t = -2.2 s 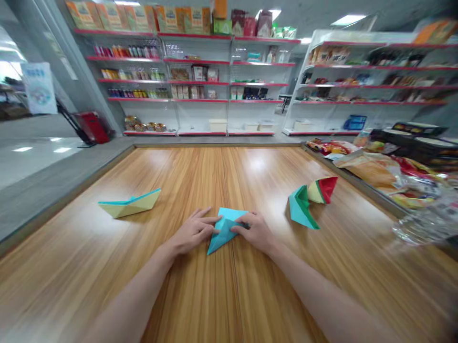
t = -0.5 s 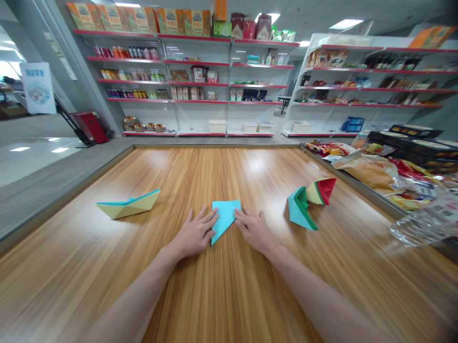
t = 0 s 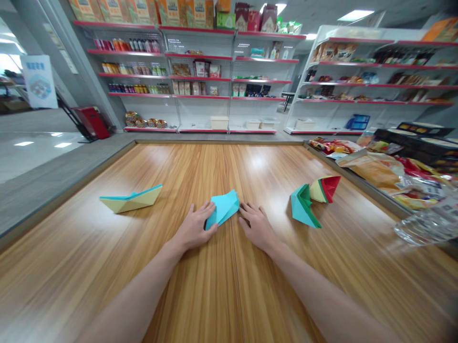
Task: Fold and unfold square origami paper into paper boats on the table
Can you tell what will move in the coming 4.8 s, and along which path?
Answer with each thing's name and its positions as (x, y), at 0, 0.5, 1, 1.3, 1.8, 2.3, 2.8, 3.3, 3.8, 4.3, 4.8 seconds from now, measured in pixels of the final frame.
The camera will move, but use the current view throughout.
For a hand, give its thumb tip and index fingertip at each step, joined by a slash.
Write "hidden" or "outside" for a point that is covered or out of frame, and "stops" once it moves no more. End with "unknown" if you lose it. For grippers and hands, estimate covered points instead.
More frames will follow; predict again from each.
turquoise origami paper: (224, 208) (215, 201) (222, 200) (224, 202) (224, 203) (221, 238) (232, 261) (222, 213) (232, 221) stops
left hand: (218, 226)/(218, 206) (209, 210)/(207, 215) (220, 216)/(220, 211) (220, 218)/(222, 215) (220, 222)/(221, 215) unknown
right hand: (242, 219)/(237, 208) (239, 218)/(236, 205) (232, 218)/(229, 213) (233, 218)/(229, 216) (232, 221)/(229, 216) (239, 221)/(234, 214) (234, 234)/(230, 231) (240, 212)/(233, 220) (248, 208)/(240, 216) (246, 210)/(240, 220) (248, 209)/(249, 226)

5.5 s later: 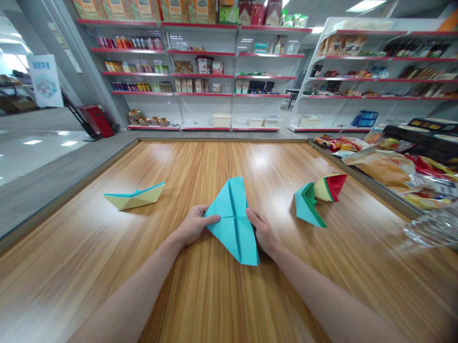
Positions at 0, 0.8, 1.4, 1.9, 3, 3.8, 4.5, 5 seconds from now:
turquoise origami paper: (234, 219) (235, 234) (235, 233) (234, 239) (233, 238) (231, 253) (233, 231) (233, 230)
left hand: (221, 218)/(224, 214) (222, 226)/(225, 218) (221, 225)/(224, 219) (228, 231)/(226, 227) (228, 226)/(218, 217) (228, 234)/(220, 222) (225, 223)/(226, 213) (225, 225)/(226, 213)
right hand: (246, 211)/(241, 222) (235, 225)/(231, 221) (236, 226)/(231, 220) (235, 233)/(231, 222) (232, 225)/(229, 216) (242, 210)/(239, 211) (232, 222)/(231, 221) (231, 223)/(229, 220)

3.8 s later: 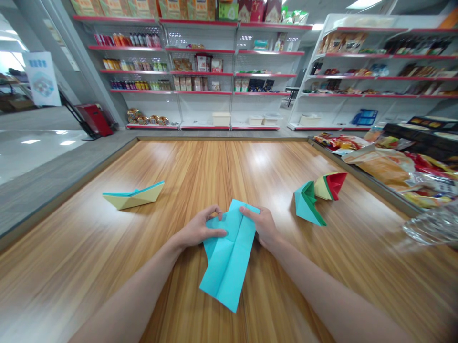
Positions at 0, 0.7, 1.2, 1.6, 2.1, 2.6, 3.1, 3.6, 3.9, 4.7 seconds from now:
turquoise origami paper: (230, 252) (233, 229) (233, 229) (232, 227) (221, 205) (221, 203) (231, 221) (233, 242) (233, 245) (234, 231)
left hand: (228, 233)/(219, 221) (225, 222)/(226, 212) (225, 224)/(226, 212) (224, 222)/(224, 211) (214, 206)/(212, 199) (213, 205)/(211, 197) (224, 223)/(225, 211) (226, 232)/(216, 236) (226, 234)/(216, 239) (225, 224)/(217, 228)
right hand: (242, 208)/(239, 210) (232, 221)/(231, 220) (231, 222)/(229, 219) (229, 226)/(226, 219) (228, 228)/(229, 223) (229, 230)/(230, 232) (230, 228)/(226, 221) (232, 230)/(230, 219) (233, 224)/(233, 218) (232, 222)/(230, 217)

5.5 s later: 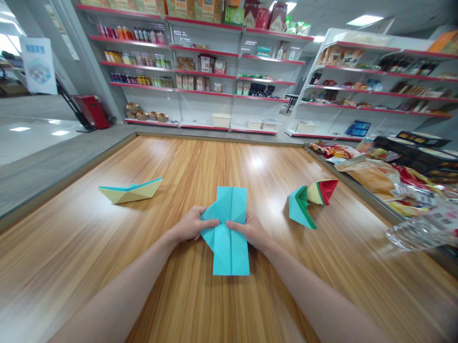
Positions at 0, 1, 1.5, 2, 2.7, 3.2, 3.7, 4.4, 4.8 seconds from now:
turquoise origami paper: (229, 230) (227, 221) (229, 230) (221, 208) (226, 224) (230, 223) (207, 206) (215, 227) (216, 242)
left hand: (219, 222)/(213, 225) (218, 216)/(214, 220) (220, 221)/(214, 225) (212, 206)/(209, 209) (219, 214)/(218, 203) (219, 213)/(211, 191) (213, 211)/(221, 208) (211, 207)/(222, 214) (221, 234)/(228, 225)
right hand: (228, 224)/(225, 218) (226, 225)/(222, 217) (226, 224)/(224, 217) (225, 229)/(223, 223) (232, 217)/(227, 216) (237, 214)/(231, 216) (228, 223)/(220, 212) (236, 213)/(234, 208) (229, 220)/(227, 217)

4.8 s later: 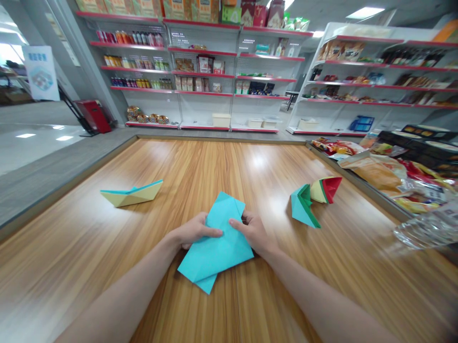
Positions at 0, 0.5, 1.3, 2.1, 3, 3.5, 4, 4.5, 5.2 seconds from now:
turquoise origami paper: (218, 243) (220, 239) (223, 230) (223, 233) (227, 226) (229, 220) (228, 223) (228, 237) (228, 243)
left hand: (223, 235)/(229, 225) (218, 221)/(229, 221) (219, 213)/(231, 219) (223, 215)/(233, 229) (220, 236)/(229, 223) (215, 213)/(226, 215) (217, 207)/(229, 215) (225, 226)/(234, 215) (233, 235)/(234, 233)
right hand: (231, 221)/(228, 218) (234, 217)/(231, 212) (240, 211)/(237, 210) (239, 211)/(235, 211) (233, 218)/(236, 207) (236, 213)/(241, 203) (235, 214)/(238, 203) (234, 214)/(233, 216) (231, 217)/(236, 226)

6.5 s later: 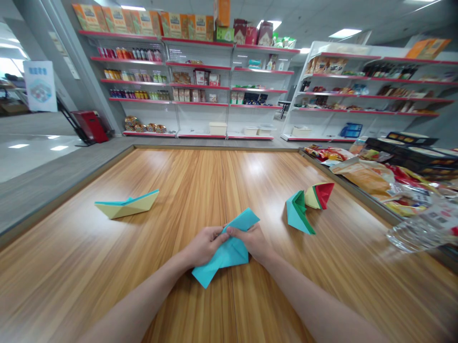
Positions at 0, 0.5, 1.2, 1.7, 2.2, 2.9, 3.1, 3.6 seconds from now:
turquoise origami paper: (227, 250) (225, 251) (239, 237) (227, 258) (232, 246) (221, 254) (225, 239) (225, 224)
left hand: (230, 234)/(230, 245) (231, 237)/(226, 250) (227, 242)/(221, 252) (230, 244)/(217, 248) (224, 245)/(212, 254) (225, 244)/(205, 249) (224, 230)/(215, 244) (221, 223)/(229, 225)
right hand: (229, 230)/(228, 228) (229, 229)/(228, 223) (251, 207)/(248, 210) (232, 223)/(235, 231) (239, 216)/(239, 220) (244, 210)/(238, 215) (241, 213)/(246, 202) (223, 233)/(223, 217)

